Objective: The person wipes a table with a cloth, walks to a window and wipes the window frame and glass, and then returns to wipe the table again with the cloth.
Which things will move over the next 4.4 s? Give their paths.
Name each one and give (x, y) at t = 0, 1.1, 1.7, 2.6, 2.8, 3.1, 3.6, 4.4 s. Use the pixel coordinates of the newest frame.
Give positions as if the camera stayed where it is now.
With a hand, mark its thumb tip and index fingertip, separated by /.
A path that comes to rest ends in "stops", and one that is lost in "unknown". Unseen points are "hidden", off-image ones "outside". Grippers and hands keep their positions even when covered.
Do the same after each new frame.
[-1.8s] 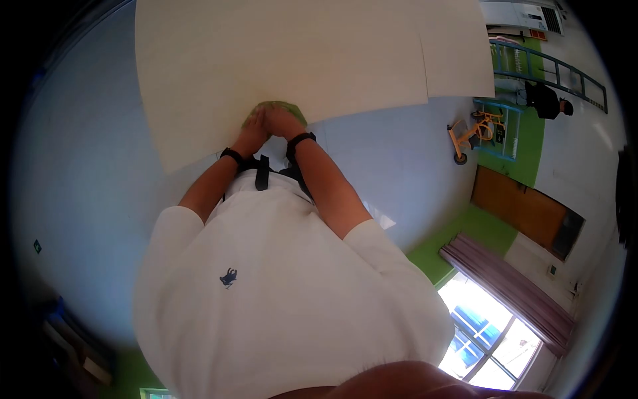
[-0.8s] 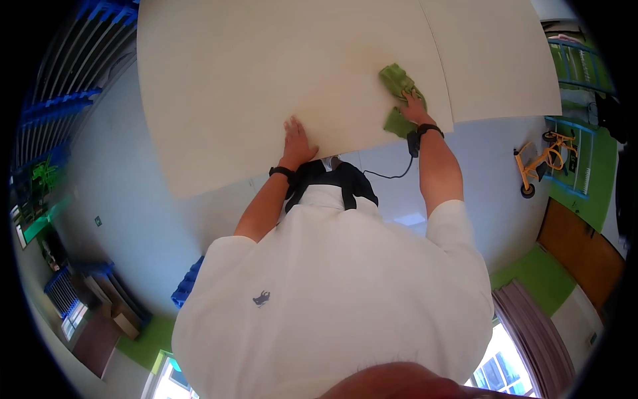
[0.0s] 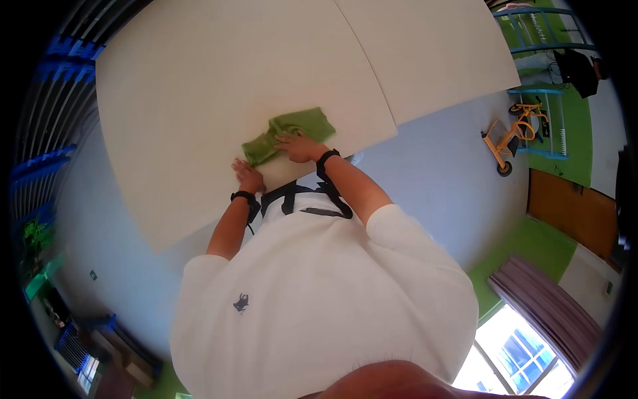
green cloth: (289, 132) (422, 87) (431, 90) (439, 89) (440, 87) (460, 78) (445, 68) (459, 64)
left hand: (261, 189)/(242, 163) (366, 117)/(345, 101) (415, 78)/(406, 66) (412, 85)/(405, 67) (410, 85)/(407, 66) (415, 85)/(404, 68) (419, 66)/(413, 47) unknown
right hand: (293, 160)/(276, 152) (417, 99)/(412, 83) (432, 110)/(423, 93) (442, 106)/(431, 99) (451, 98)/(438, 90) (473, 100)/(465, 84) (457, 86)/(445, 78) (472, 84)/(466, 69)

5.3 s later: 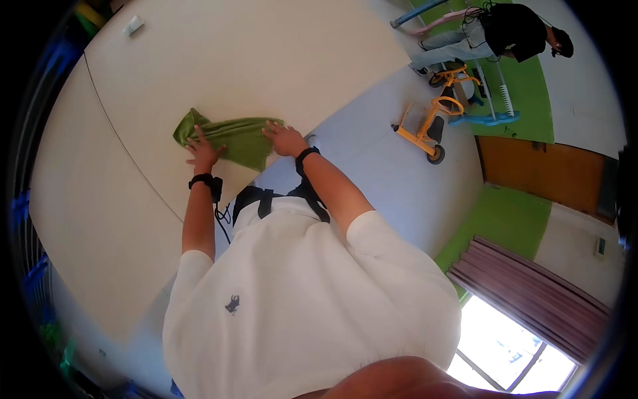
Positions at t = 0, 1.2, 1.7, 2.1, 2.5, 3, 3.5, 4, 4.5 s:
green cloth: (231, 138) (307, 59) (286, 84) (296, 77) (298, 96) (379, 45) (390, 35) (389, 53) (348, 72)
left hand: (224, 144)/(198, 127) (310, 72)/(294, 50) (294, 83)/(283, 90) (299, 89)/(297, 89) (301, 113)/(305, 119) (381, 52)/(376, 53) (340, 60)/(312, 57) (335, 68)/(303, 60) (337, 77)/(311, 60)
right hand: (280, 146)/(264, 133) (341, 93)/(325, 84) (333, 101)/(314, 81) (317, 93)/(297, 79) (310, 98)/(311, 93) (378, 45)/(383, 47) (400, 37)/(407, 43) (397, 54)/(397, 54) (348, 85)/(343, 82)

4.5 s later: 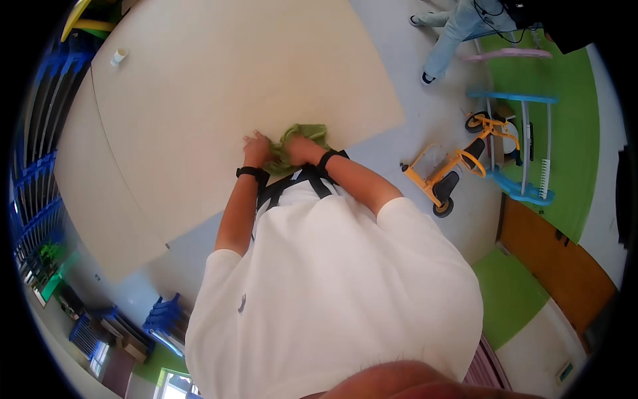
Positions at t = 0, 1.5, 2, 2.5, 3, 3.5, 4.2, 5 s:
green cloth: (297, 143) (203, 146) (259, 159) (304, 149) (246, 170) (340, 267) (337, 345) (360, 380)
left hand: (276, 154)/(253, 131) (215, 151)/(184, 137) (286, 172)/(275, 144) (308, 159)/(313, 145) (256, 169)/(252, 157) (341, 270)/(343, 262) (342, 348)/(349, 348) (361, 378)/(362, 376)
right hand: (288, 163)/(291, 153) (279, 176)/(279, 156) (306, 199)/(295, 178) (312, 190)/(307, 173) (273, 187)/(273, 180) (329, 275)/(335, 269) (331, 343)/(334, 341) (354, 385)/(356, 382)

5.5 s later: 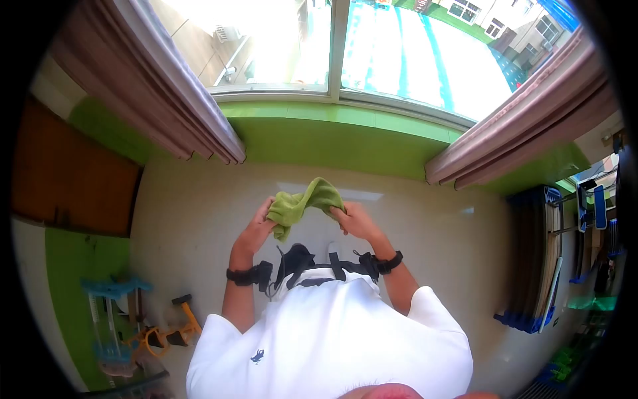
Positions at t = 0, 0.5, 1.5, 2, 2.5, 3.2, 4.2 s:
green cloth: (302, 202) (304, 80) (305, 46) (294, 25) (288, 37) (275, 31) outside
left hand: (278, 217)/(282, 204) (289, 81)/(304, 79) (313, 54)/(308, 44) (303, 33)/(297, 25) (293, 38)/(285, 34) (279, 35)/(276, 25) outside
right hand: (331, 211)/(332, 219) (315, 100)/(314, 107) outside outside outside outside outside

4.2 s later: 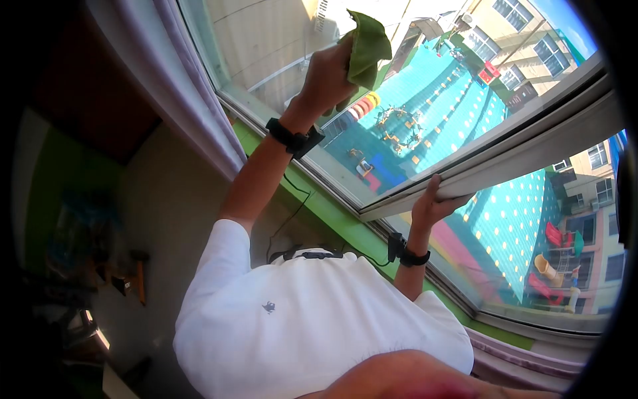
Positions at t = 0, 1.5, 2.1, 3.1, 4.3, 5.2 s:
green cloth: (366, 52) (370, 192) (372, 198) (342, 158) (352, 182) (356, 174)
left hand: (368, 62)/(368, 45) (377, 187)/(375, 188) (379, 192)/(375, 184) (354, 160)/(352, 157) (361, 191)/(358, 186) (360, 172)/(356, 170)
right hand: (438, 177)/(475, 182) (429, 182)/(467, 178) (429, 185)/(470, 178) stops

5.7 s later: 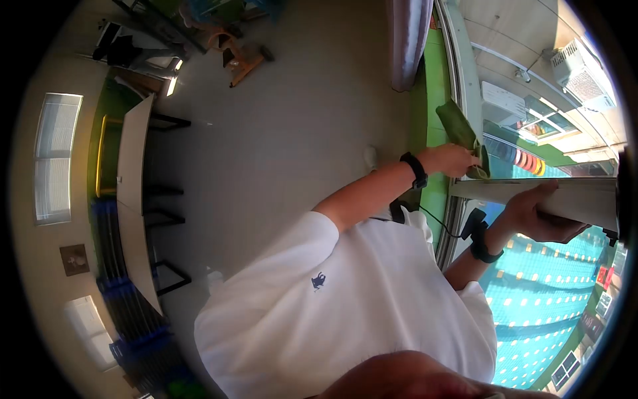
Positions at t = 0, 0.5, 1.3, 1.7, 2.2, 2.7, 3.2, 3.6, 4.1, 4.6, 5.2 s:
green cloth: (465, 138) (398, 129) (203, 186) (164, 200) (141, 204) (139, 246) (133, 201) (135, 195) (135, 187) (133, 211) (137, 231)
left hand: (471, 167)/(476, 162) (388, 128)/(391, 115) (202, 206)/(195, 191) (173, 212)/(164, 201) (159, 226)/(153, 213) (142, 238)/(144, 235) (129, 208)/(132, 208) (133, 199)/(137, 198) (131, 190)/(133, 189) (134, 219)/(135, 220) (138, 240)/(135, 234)
right hand: (553, 170)/(589, 215) (548, 186)/(554, 225) (219, 189)/(203, 170) (171, 199)/(169, 198) (138, 196)/(140, 192) (132, 242)/(132, 241) (134, 195)/(135, 190) (135, 187)/(132, 186) (138, 182)/(136, 182) (133, 206)/(132, 206) (138, 226)/(139, 226)

